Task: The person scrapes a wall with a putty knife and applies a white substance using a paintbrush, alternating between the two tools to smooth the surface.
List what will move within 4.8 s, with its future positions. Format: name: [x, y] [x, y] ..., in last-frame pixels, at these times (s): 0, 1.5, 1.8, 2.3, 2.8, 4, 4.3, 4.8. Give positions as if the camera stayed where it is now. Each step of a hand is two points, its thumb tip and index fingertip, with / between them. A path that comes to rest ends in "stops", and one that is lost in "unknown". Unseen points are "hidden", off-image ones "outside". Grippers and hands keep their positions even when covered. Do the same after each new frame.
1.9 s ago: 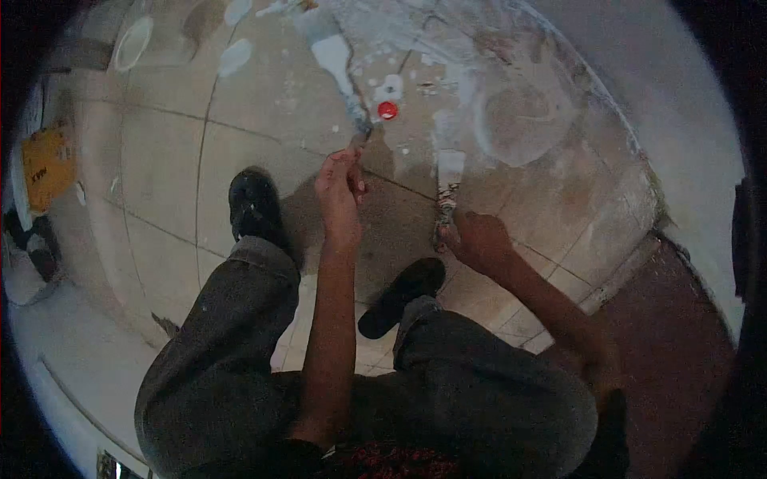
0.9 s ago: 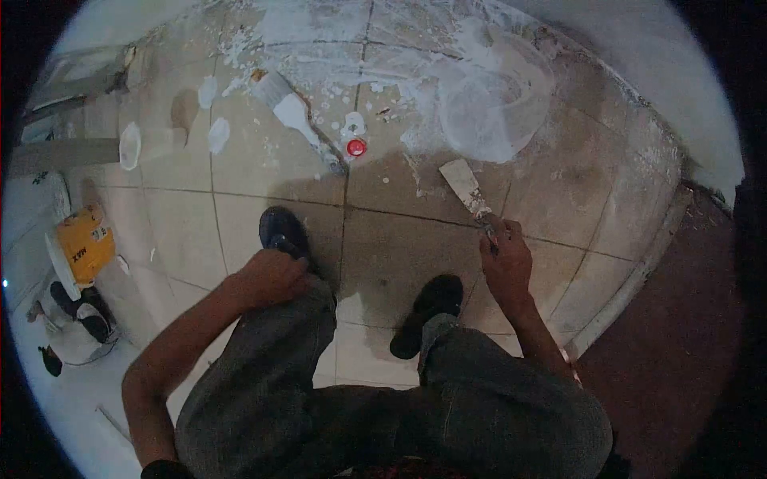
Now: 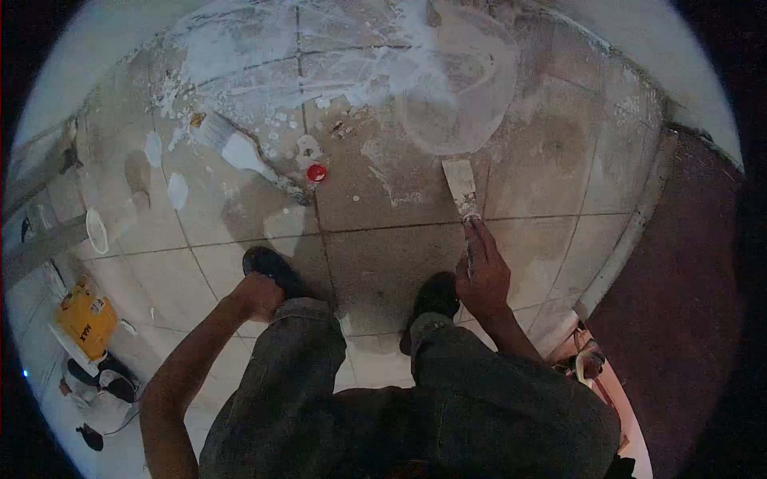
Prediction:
metal putty knife with paint-stained handle: [467, 208] [455, 195] [456, 196] [460, 174] [465, 170] [455, 207] [453, 215] [453, 215]
white paintbrush: [246, 156] [246, 156] [246, 156] [246, 156] [246, 156] [242, 167] [263, 186] [442, 49]
left hand: [268, 314]/[267, 303] [265, 309]/[262, 302] [263, 312]/[261, 303] [263, 314]/[261, 305] [318, 262]/[311, 257] [261, 223]/[272, 192] [287, 234]/[291, 205] [282, 319]/[273, 316]
right hand: [466, 255]/[473, 221] [453, 248]/[455, 204] [455, 248]/[456, 202] [459, 228]/[464, 181] [467, 223]/[467, 181] [372, 213]/[376, 185] [297, 228]/[303, 205] [513, 95]/[511, 82]

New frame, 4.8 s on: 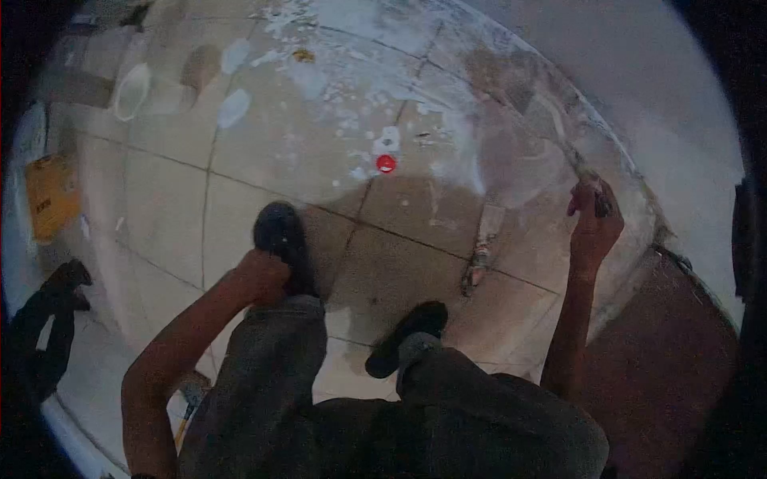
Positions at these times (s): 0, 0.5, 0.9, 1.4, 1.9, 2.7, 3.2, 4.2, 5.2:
white paintbrush: [551, 126] [569, 126] [608, 145] [602, 171] [594, 176] [595, 183] [613, 124] [656, 67] [545, 212]
right hand: [586, 179]/[584, 170] [593, 155]/[595, 147] [625, 172]/[623, 162] [621, 195]/[620, 188] [624, 205]/[618, 200] [627, 212]/[615, 212] [595, 195]/[582, 183] [626, 137]/[626, 144] [529, 245]/[538, 246]

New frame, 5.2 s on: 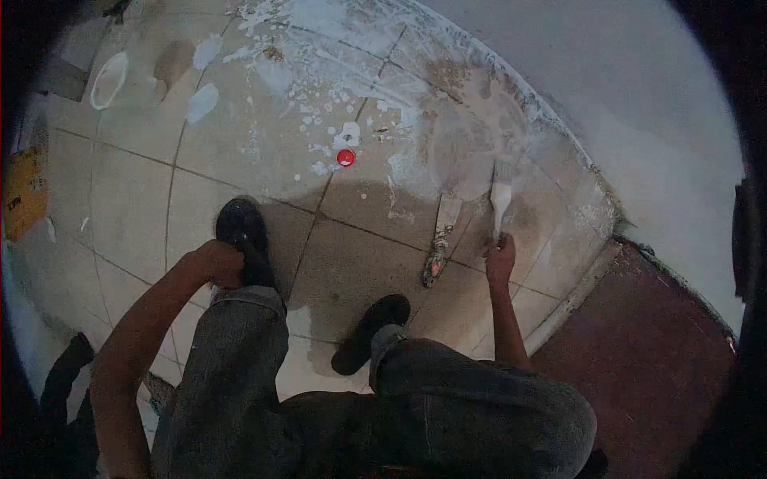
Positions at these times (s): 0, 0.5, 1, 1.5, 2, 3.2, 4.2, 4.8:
metal putty knife with paint-stained handle: [441, 242] [442, 242] [469, 111] [464, 42] [451, 59] [475, 63] [479, 79] [487, 66]
white paintbrush: [501, 198] [477, 227] stops
right hand: [487, 235]/[496, 237] [432, 257]/[444, 254] [462, 139]/[469, 142] [443, 59]/[452, 70] [442, 67]/[439, 85] [471, 75]/[465, 86] [476, 92]/[474, 103] [479, 79]/[478, 86]

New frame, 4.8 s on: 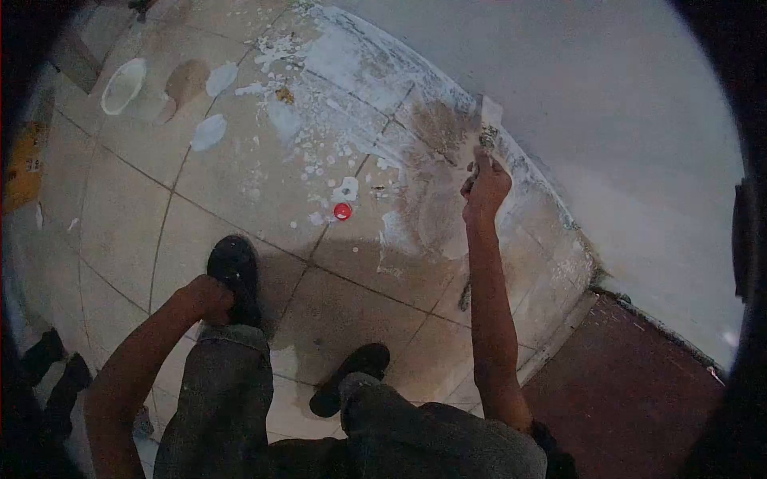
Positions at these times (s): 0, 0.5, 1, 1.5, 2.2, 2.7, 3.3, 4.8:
metal putty knife with paint-stained handle: [487, 137] [488, 132] [446, 125] [485, 125] [469, 137] [465, 140] hidden hidden
left hand: [217, 317]/[211, 307] [216, 317]/[211, 308] [216, 317]/[211, 308] [217, 318]/[211, 309] [259, 295]/[258, 285] [424, 245]/[418, 206] [543, 258]/[515, 217] [508, 265]/[508, 247]
right hand: [478, 149]/[475, 156] [477, 141]/[489, 146] [444, 137]/[452, 133] [478, 133]/[480, 136] [470, 142]/[459, 147] [486, 147]/[476, 167] unknown

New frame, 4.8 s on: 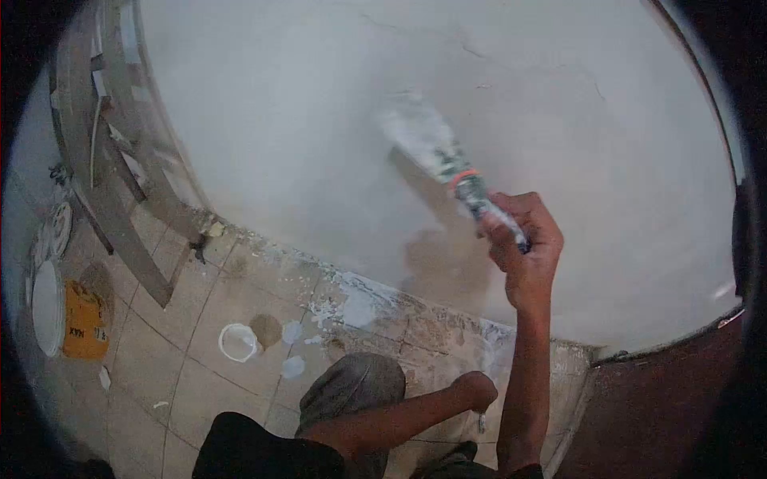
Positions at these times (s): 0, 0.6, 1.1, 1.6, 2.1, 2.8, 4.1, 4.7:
metal putty knife with paint-stained handle: [455, 170] [515, 177] [523, 157] [499, 178] [515, 161] [460, 158] [466, 308] [485, 383]
left hand: [478, 404]/[477, 396] [512, 402]/[515, 384] [486, 401]/[492, 388] [502, 411]/[507, 389] [488, 407]/[493, 393] [489, 405]/[493, 394] [473, 435]/[472, 423] [479, 415]/[477, 406]
right hand: [501, 211]/[501, 204] [501, 231]/[521, 214] [508, 199]/[528, 188] [480, 214]/[493, 204] [509, 197]/[524, 190] [488, 198]/[493, 188] [474, 332]/[481, 318] [448, 399]/[455, 395]

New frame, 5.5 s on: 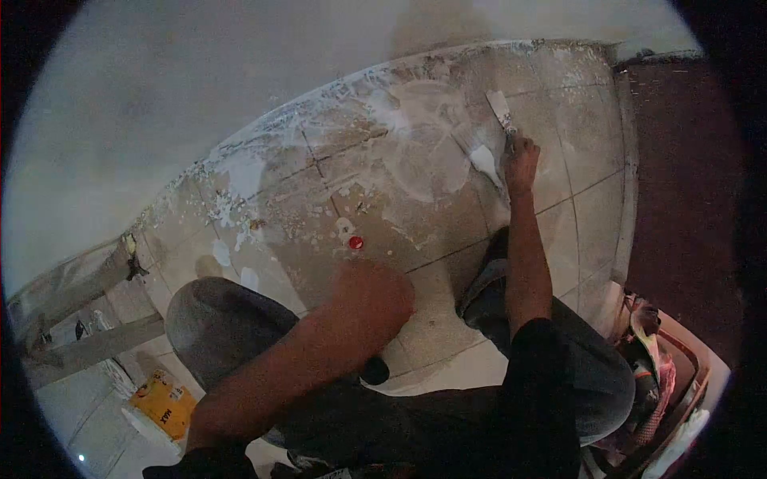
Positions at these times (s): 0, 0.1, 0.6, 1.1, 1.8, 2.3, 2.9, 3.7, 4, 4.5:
metal putty knife with paint-stained handle: [508, 125] [511, 131] [534, 171] [531, 173] [460, 135] [351, 100] [354, 120] [530, 183] [524, 200] [503, 147]
left hand: [393, 309]/[375, 303] [407, 308]/[391, 300] [443, 312]/[428, 295] [433, 307]/[421, 292] [486, 249]/[488, 227] [450, 260]/[448, 243] [443, 237]/[441, 227] [441, 244]/[422, 218] [442, 248]/[422, 224] [496, 250]/[489, 225]
right hand: [514, 146]/[518, 130] [522, 157]/[521, 139] [541, 185]/[540, 174] [539, 180]/[534, 179] [484, 157]/[482, 159] [356, 106]/[363, 115] [361, 134]/[374, 134] [535, 206]/[537, 186] [520, 221]/[528, 200] [498, 179]/[515, 160]

